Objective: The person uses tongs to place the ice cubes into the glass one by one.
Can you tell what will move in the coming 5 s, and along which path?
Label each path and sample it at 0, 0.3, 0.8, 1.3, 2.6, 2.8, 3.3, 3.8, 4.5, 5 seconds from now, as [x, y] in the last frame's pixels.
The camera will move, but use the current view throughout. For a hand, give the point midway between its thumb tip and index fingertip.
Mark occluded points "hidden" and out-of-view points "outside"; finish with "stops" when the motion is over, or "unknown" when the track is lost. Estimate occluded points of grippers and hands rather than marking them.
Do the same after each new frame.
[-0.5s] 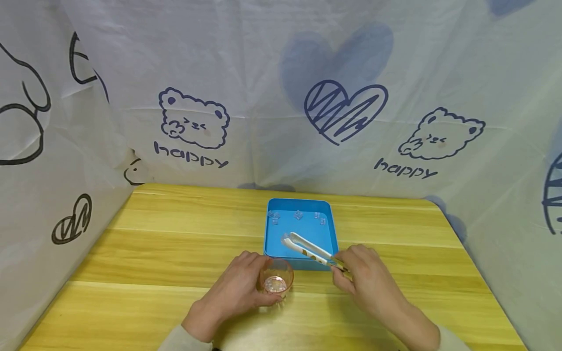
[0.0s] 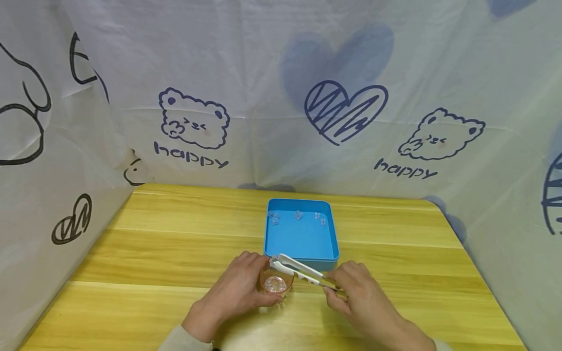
white tongs with gold handles: [307, 274] [305, 278] [306, 279] [307, 281] [313, 271] [318, 250] [320, 222] [321, 217] [316, 218] [315, 220]
right hand: [320, 278] [318, 282] [317, 282] [320, 283] [325, 275] [331, 257] [332, 231] [331, 226] [326, 226] [323, 227]

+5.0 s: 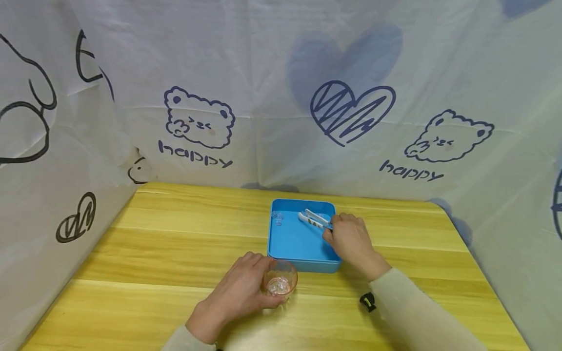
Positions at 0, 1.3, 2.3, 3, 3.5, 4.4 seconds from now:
white tongs with gold handles: [319, 221] [323, 238] [314, 275] [315, 277] [312, 282] [314, 284]
clear ice cube: [302, 215] [303, 225] [285, 260] [285, 260] [280, 265] hidden
right hand: [327, 228] [334, 245] [329, 281] [327, 281] [326, 287] [327, 289]

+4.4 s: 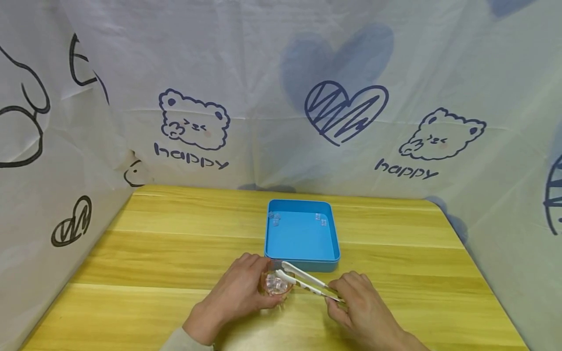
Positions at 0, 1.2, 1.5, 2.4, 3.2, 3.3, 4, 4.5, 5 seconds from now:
white tongs with gold handles: [310, 283] [318, 253] [318, 244] [309, 239] [300, 240] [299, 238] [290, 234] [291, 234] [300, 239]
right hand: [324, 288] [331, 262] [330, 252] [319, 247] [311, 247] [310, 246] [300, 240] [302, 240] [312, 245]

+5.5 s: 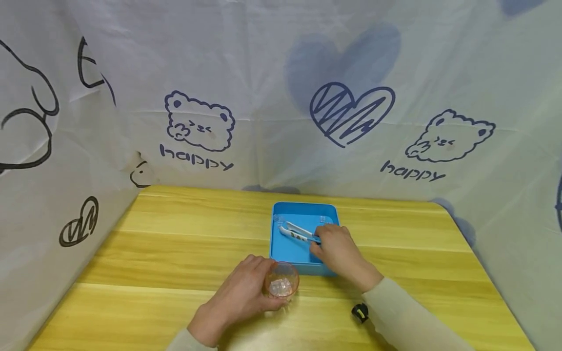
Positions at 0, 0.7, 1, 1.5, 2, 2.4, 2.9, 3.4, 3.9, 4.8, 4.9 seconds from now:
white tongs with gold handles: [301, 233] [302, 237] [307, 241] [306, 248] [312, 262] [316, 279] [311, 283] [309, 282] [310, 282] [314, 249] [313, 247]
clear ice cube: [281, 226] [284, 229] [287, 234] [284, 237] [285, 249] [286, 265] [281, 269] hidden hidden hidden hidden
right hand: [312, 240] [314, 243] [317, 247] [317, 253] [325, 269] [328, 285] [324, 289] [323, 289] [324, 288] [323, 254] [322, 254]

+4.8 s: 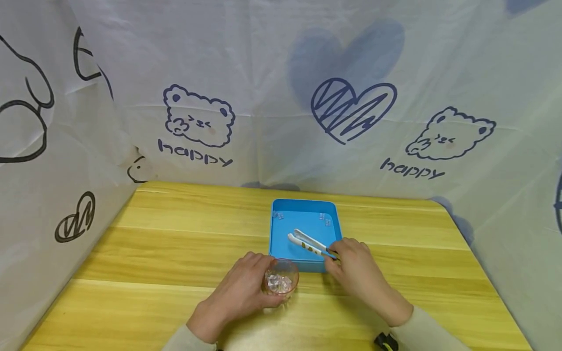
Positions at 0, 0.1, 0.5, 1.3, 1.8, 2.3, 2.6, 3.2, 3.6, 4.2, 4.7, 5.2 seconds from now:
white tongs with gold handles: [313, 246] [313, 244] [305, 239] [297, 223] [294, 221] [301, 227] [307, 236] [316, 244] [317, 256] [313, 279] [313, 283] [314, 284]
clear ice cube: [281, 215] [281, 215] [281, 215] [281, 215] [280, 214] [284, 218] [289, 227] [293, 230] [291, 240] [282, 263] stops
right hand: [323, 252] [322, 251] [317, 247] [308, 231] [304, 228] [312, 236] [318, 244] [327, 252] [331, 265] [327, 285] [327, 291] [327, 292]

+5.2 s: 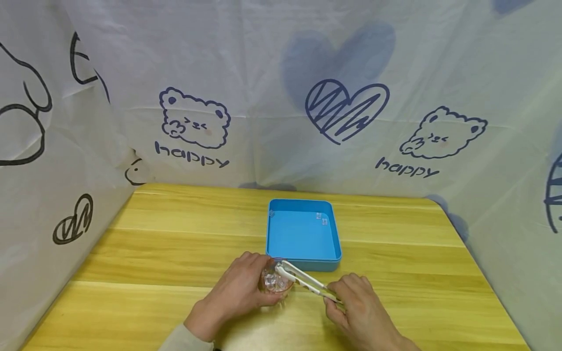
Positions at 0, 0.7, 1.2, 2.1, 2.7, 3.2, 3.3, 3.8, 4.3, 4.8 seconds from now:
white tongs with gold handles: [309, 282] [309, 282] [309, 282] [313, 267] [309, 232] [298, 224] [296, 223] [290, 217] [290, 217] [303, 228]
clear ice cube: [271, 214] [271, 214] [271, 214] [271, 214] [271, 214] [271, 214] [271, 214] [271, 214] [273, 212] [285, 222]
right hand: [322, 289] [322, 291] [322, 290] [325, 275] [319, 241] [309, 232] [307, 232] [301, 224] [302, 224] [314, 235]

